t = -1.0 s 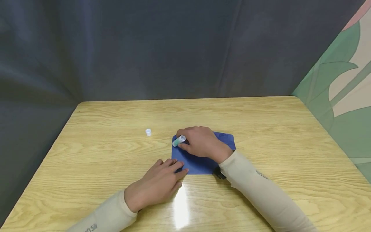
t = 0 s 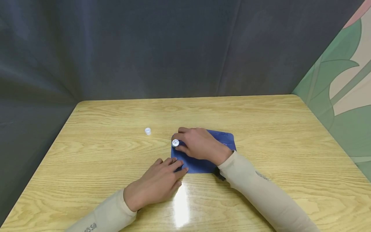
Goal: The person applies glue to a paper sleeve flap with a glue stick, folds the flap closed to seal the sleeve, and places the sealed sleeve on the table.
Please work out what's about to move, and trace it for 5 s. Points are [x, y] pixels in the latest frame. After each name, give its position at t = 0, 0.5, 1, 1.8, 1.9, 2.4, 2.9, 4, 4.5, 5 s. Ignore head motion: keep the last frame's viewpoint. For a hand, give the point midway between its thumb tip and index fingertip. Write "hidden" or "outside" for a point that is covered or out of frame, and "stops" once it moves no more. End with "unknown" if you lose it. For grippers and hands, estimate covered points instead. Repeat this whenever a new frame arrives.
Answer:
green and white glue stick: [176, 144] [179, 140] [188, 138] [220, 137] [226, 137] [236, 133] [225, 142] [218, 161] [217, 166] [217, 170]
left hand: [189, 176] [189, 176] [189, 176] [189, 175] [189, 175] [190, 176] [190, 176] [186, 172] [183, 162] [176, 148]
right hand: [179, 145] [182, 139] [191, 140] [226, 141] [232, 142] [241, 138] [228, 145] [221, 161] [222, 167] [224, 171]

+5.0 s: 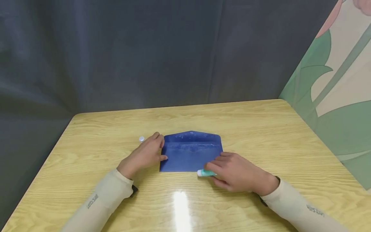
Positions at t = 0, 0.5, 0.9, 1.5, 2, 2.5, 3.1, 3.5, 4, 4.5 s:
left hand: [169, 154] [175, 146] [176, 147] [176, 149] [176, 152] [178, 154] [178, 155] [178, 156] [178, 157] [179, 159]

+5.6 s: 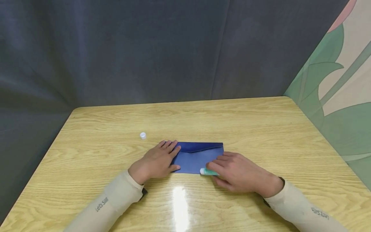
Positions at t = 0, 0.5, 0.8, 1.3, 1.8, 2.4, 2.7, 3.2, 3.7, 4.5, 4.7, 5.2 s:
blue paper envelope: [192, 157] [192, 158] [192, 158] [192, 158] [192, 157] [191, 157] [191, 157] [191, 157] [190, 158] [184, 158] stops

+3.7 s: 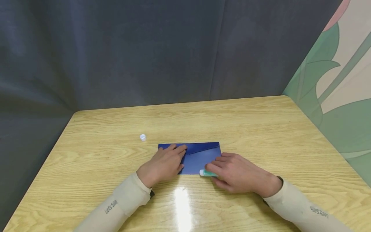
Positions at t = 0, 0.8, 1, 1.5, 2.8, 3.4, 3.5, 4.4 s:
blue paper envelope: [190, 159] [184, 159] stops
left hand: [189, 159] [187, 158] [187, 159] [188, 159] [191, 159] [193, 158] [194, 157] [201, 156]

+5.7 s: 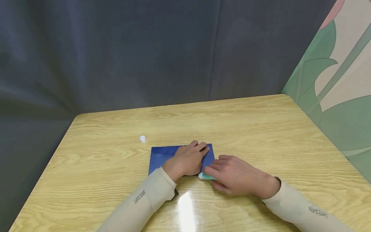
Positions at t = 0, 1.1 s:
left hand: [211, 154] [161, 158]

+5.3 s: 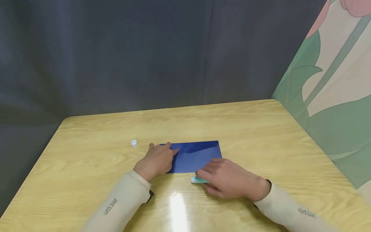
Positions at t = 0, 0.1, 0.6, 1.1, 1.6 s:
blue paper envelope: [190, 157] [189, 155] [188, 147] stops
left hand: [178, 155] [179, 154] [181, 149] stops

